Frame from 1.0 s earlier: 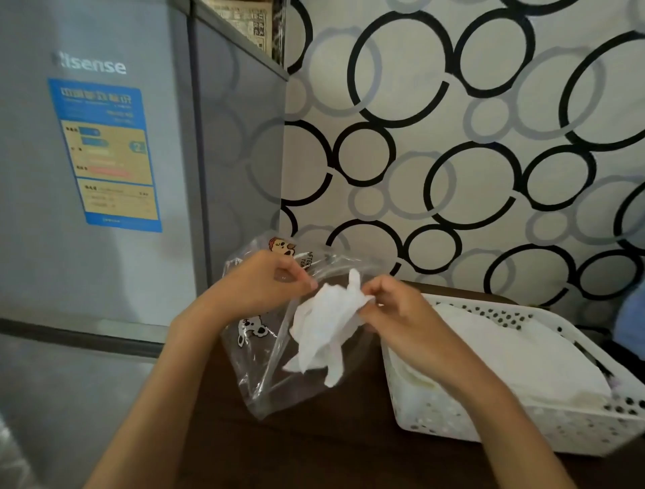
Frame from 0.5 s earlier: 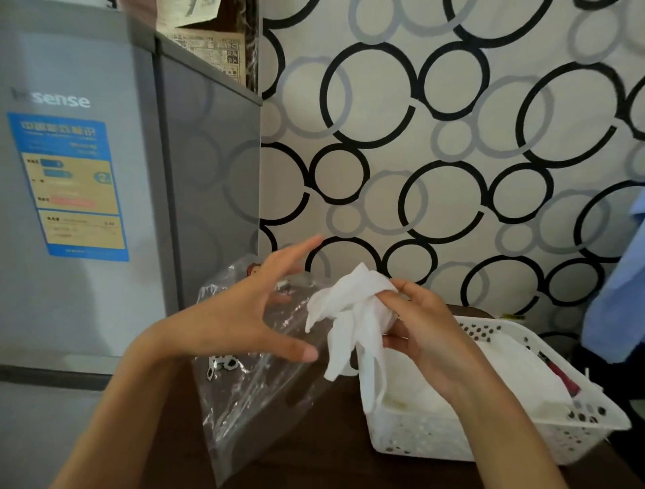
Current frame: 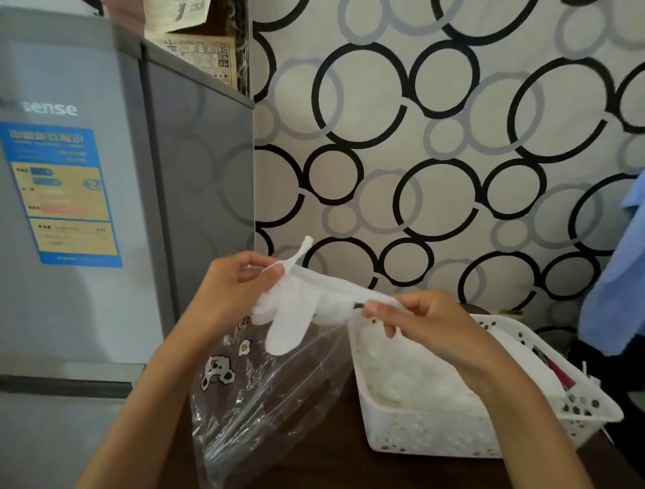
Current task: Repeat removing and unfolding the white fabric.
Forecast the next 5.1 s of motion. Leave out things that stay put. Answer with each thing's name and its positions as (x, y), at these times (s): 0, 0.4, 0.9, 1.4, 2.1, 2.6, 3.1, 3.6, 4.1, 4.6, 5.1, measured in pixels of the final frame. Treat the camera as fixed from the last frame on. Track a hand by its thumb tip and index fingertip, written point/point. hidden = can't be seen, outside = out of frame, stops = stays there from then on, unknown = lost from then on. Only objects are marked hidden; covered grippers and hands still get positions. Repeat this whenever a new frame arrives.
white fabric piece: (312, 300) (327, 308) (339, 367) (329, 347) (386, 314) (469, 297) (405, 282) (433, 358) (421, 359) (444, 354) (457, 314)
left hand: (280, 261)/(283, 265) (302, 283)/(301, 277) (336, 315)/(336, 263) (316, 286)/(318, 282) (382, 260)/(381, 279) (425, 241)/(426, 269) (333, 213)/(348, 234) (418, 297)/(399, 302) (372, 292)/(365, 306) (394, 295)/(382, 280) (421, 268)/(426, 290)
right hand: (363, 300)/(371, 327) (366, 286)/(368, 271) (322, 343)/(313, 316) (338, 352)/(326, 310) (415, 309)/(400, 267) (567, 179)/(538, 199) (474, 202)/(500, 259) (499, 308)/(499, 316) (483, 314)/(489, 316) (489, 303)/(492, 325) (516, 238)/(494, 250)

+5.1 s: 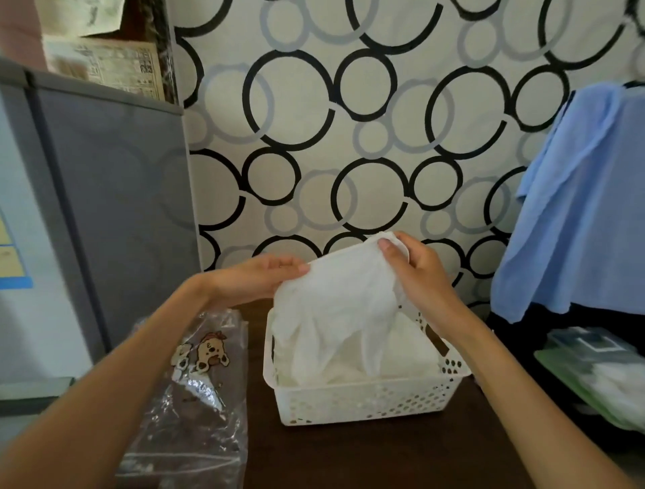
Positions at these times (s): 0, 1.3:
white fabric piece: (340, 305) (336, 337)
left hand: (311, 268)/(317, 286) (319, 367)/(311, 307)
right hand: (382, 239)/(369, 249) (350, 356)/(365, 314)

